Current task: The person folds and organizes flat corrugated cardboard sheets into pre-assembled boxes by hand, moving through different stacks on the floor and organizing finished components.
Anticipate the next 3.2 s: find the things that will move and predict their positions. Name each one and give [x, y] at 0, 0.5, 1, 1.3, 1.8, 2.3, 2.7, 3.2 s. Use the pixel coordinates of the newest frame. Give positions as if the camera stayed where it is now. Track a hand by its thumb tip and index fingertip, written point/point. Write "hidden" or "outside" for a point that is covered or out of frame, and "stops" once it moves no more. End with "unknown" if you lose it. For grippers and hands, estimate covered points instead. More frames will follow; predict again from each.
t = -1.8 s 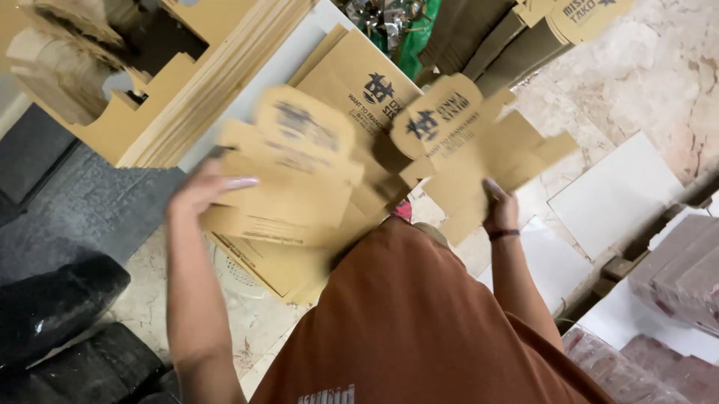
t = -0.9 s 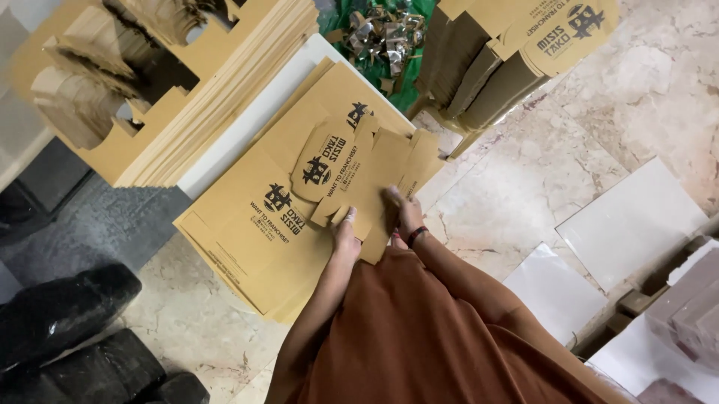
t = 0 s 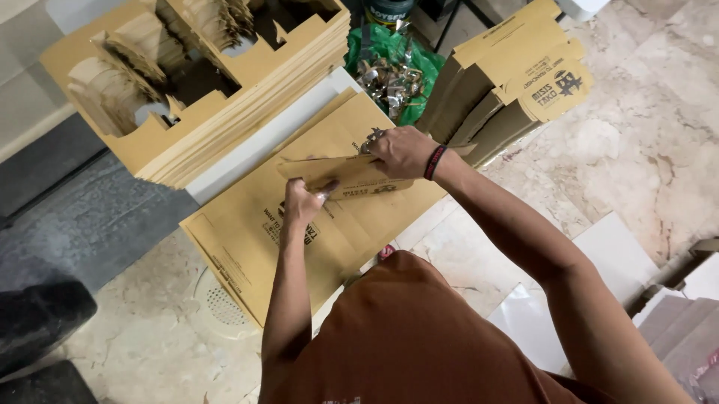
die-cut cardboard box blanks: [354, 176] [365, 163] [366, 167] [350, 163] [402, 136] [525, 47] [519, 47] [508, 66]
left hand: [349, 185]/[331, 187] [334, 184]/[318, 195] [327, 187]/[316, 205] [308, 182]/[291, 176] [364, 176]/[348, 158] [500, 84]/[492, 87] [525, 96]/[473, 80] [489, 108]/[480, 105]
right hand: [377, 167]/[383, 159] [400, 158]/[427, 134] [411, 167]/[411, 161] [402, 182]/[409, 164] [448, 148]/[455, 125] [583, 35]/[579, 21] [584, 25]/[576, 7] [560, 68]/[565, 59]

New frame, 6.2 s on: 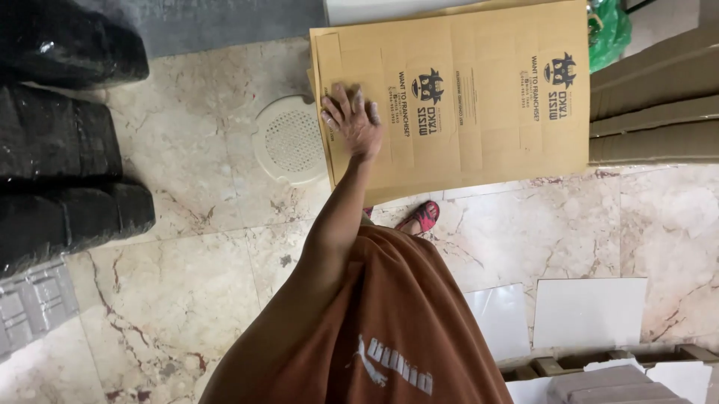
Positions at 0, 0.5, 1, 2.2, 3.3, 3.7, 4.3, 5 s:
large printed cardboard sheets: [461, 101] [461, 101] [461, 101] [461, 101] [461, 101] [460, 89] [482, 72] [459, 71]
left hand: [373, 102]/[359, 89] [370, 116]/[360, 96] [418, 100]/[416, 78] [554, 150]/[570, 145] [557, 150]/[568, 144] [569, 145]/[584, 140] [583, 130]/[606, 116] [373, 165]/[398, 173]

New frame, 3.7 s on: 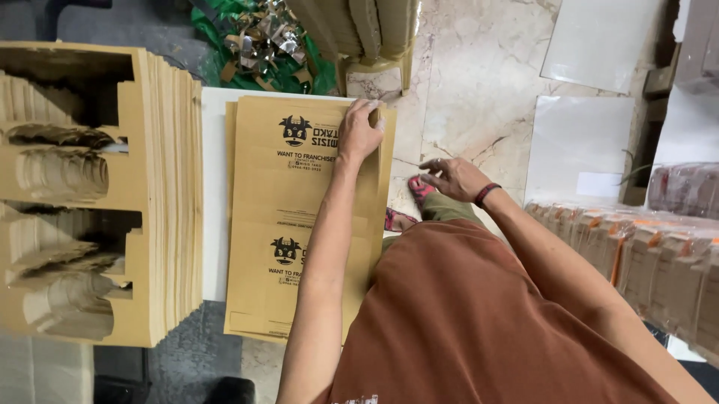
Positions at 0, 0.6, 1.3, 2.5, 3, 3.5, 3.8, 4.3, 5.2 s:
large printed cardboard sheets: [306, 219] [293, 208] [290, 222] [342, 234] [331, 236] [325, 232] [322, 234] [329, 234] [327, 225]
left hand: [381, 118]/[381, 102] [367, 119]/[358, 97] [353, 307]/[365, 293] [397, 335]/[397, 355] [348, 148]/[307, 179] [350, 156]/[303, 161] [351, 153]/[305, 161] [348, 154]/[320, 131] [356, 149]/[328, 129]
right hand: [423, 175]/[423, 167] [343, 76]/[352, 124] [300, 169]/[300, 161] [369, 157]/[383, 139] [368, 139]/[387, 126] [370, 148]/[383, 134] [374, 155]/[381, 146] [277, 133]/[299, 130] [304, 95]/[310, 80]

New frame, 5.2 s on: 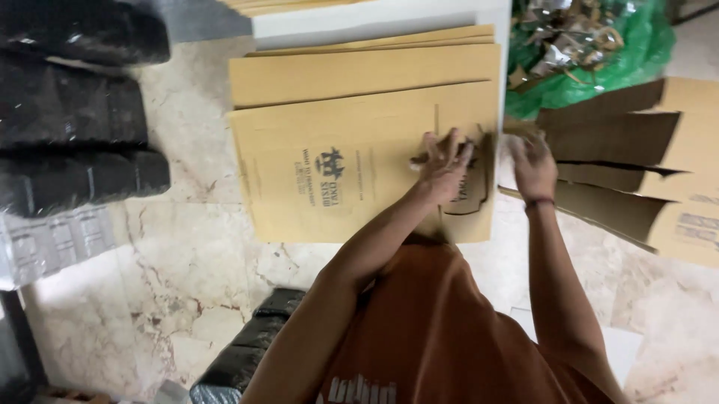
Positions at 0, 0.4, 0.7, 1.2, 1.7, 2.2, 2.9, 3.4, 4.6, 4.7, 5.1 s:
large printed cardboard sheets: [365, 166] [368, 168] [380, 169] [366, 176] [372, 173] [358, 179] [368, 173] [373, 172] [373, 164] [374, 165] [371, 170]
left hand: [446, 185]/[466, 153] [255, 196]/[244, 196] [263, 236]/[268, 229] [245, 237]/[244, 232] [347, 206]/[379, 191] [357, 199]/[412, 200] [382, 210]/[419, 188] [403, 207]/[429, 184] [419, 204]/[452, 173] [419, 203]/[452, 173] [420, 193]/[450, 172]
right hand: [506, 136]/[522, 136] [489, 227]/[484, 222] [424, 229]/[419, 225] [349, 216]/[352, 211] [343, 214]/[347, 206] [343, 224]/[354, 211] [394, 230]/[380, 244] [410, 213]/[407, 213] [423, 209]/[408, 233] [423, 209]/[408, 236] [416, 221]/[408, 245]

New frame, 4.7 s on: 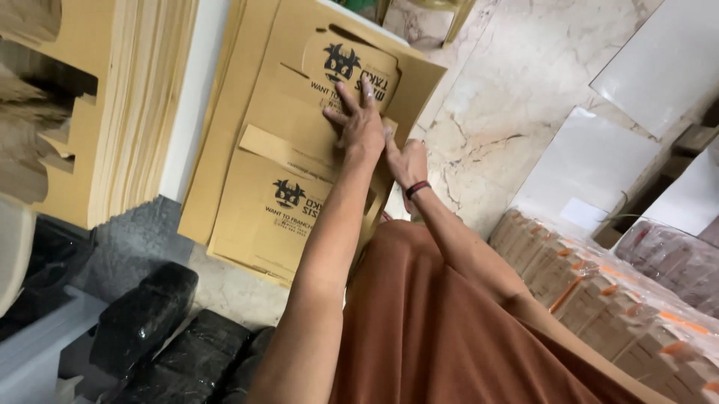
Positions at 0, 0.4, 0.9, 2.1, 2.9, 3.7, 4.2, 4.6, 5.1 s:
large printed cardboard sheets: [315, 151] [317, 157] [325, 156] [307, 222] [310, 219] [312, 199] [314, 192] [306, 188] [302, 180]
left hand: [378, 125]/[362, 74] [370, 119]/[365, 76] [249, 195]/[213, 190] [319, 282]/[321, 240] [316, 277]/[333, 237] [332, 275]/[332, 228] [328, 268]/[340, 223] [337, 231]/[324, 195] [326, 234]/[321, 191]
right hand: [385, 124]/[406, 155] [389, 137]/[410, 159] [357, 221]/[368, 217] [345, 290]/[344, 283] [347, 284]/[348, 286] [347, 270]/[349, 278] [342, 270]/[341, 279] [337, 257]/[330, 259] [343, 234]/[327, 242]

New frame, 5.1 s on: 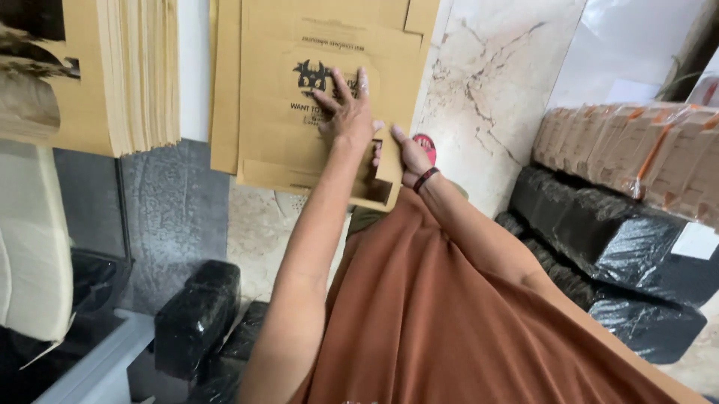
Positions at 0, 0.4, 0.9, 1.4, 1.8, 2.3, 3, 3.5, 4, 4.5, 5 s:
large printed cardboard sheets: [335, 62] [331, 56] [330, 53] [332, 45] [332, 45] [340, 53] [383, 33] [421, 49] outside [338, 43] [338, 53]
left hand: [376, 123]/[361, 67] [351, 123]/[359, 66] [358, 121]/[358, 65] [366, 127]/[371, 85] [369, 129]/[376, 98] [350, 110]/[365, 82] [310, 5]/[272, 10] [404, 65]/[378, 73] [430, 104]/[406, 120] [419, 83]/[399, 90] [433, 56]/[430, 53]
right hand: [393, 125]/[376, 140] [386, 127]/[375, 137] [379, 121]/[371, 138] [390, 101]/[384, 120] [369, 85]/[375, 86] [393, 104]/[397, 114] [446, 50]/[437, 61] [473, 70]/[464, 77] outside outside outside

